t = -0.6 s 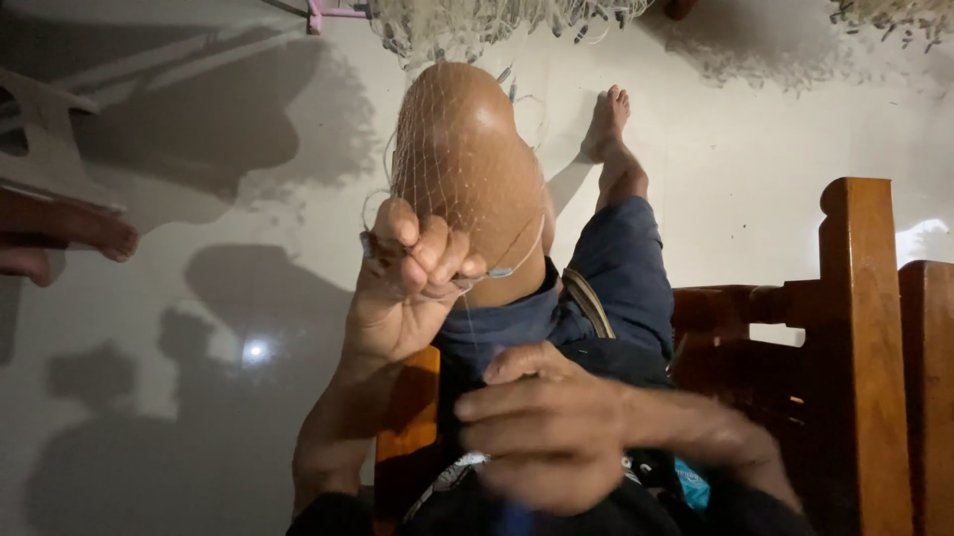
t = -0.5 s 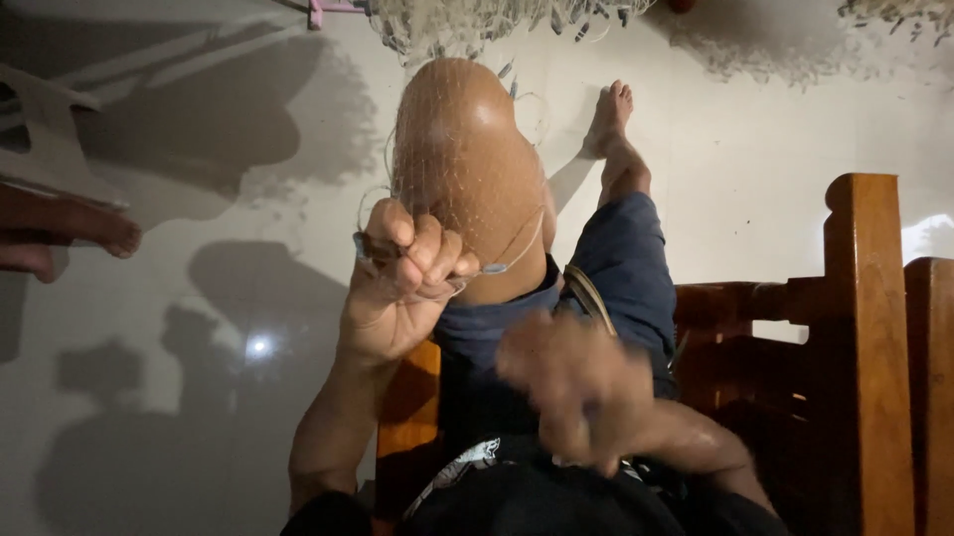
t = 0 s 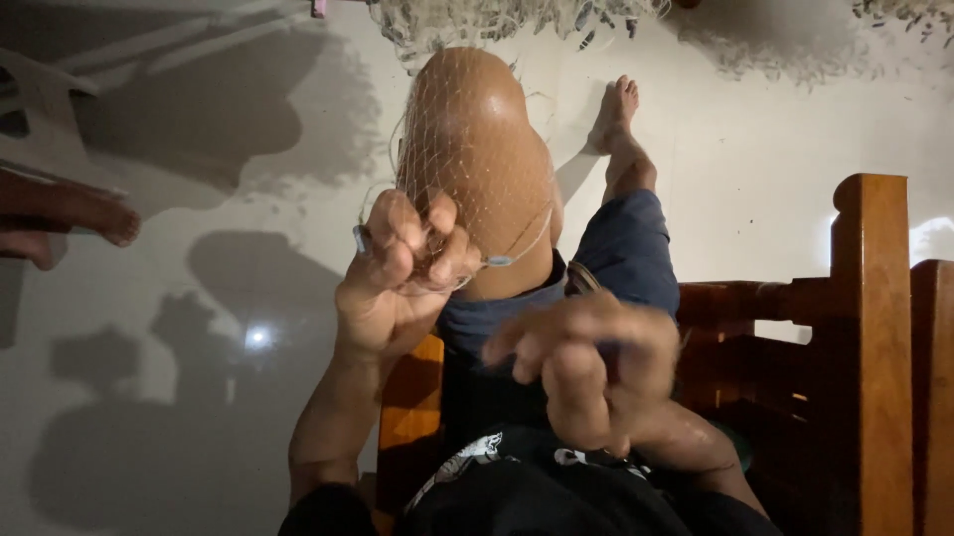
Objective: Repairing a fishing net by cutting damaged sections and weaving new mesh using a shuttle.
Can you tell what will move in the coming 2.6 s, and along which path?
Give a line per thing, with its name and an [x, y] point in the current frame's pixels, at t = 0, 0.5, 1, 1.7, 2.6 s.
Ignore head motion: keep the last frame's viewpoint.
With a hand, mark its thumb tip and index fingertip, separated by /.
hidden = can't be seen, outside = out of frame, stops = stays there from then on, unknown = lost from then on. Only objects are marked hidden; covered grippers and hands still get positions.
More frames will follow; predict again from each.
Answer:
blue netting shuttle: [513, 388] [507, 299] [460, 379] [459, 403] [543, 337]
left hand: [407, 252]/[406, 248] [401, 264]/[401, 260] [421, 265]/[415, 262] [478, 244]/[476, 246] [363, 235]/[390, 234]
right hand: [578, 344]/[575, 322] [464, 324]/[460, 267] [460, 363]/[436, 334] [453, 379]/[437, 357] [548, 303]/[532, 271]

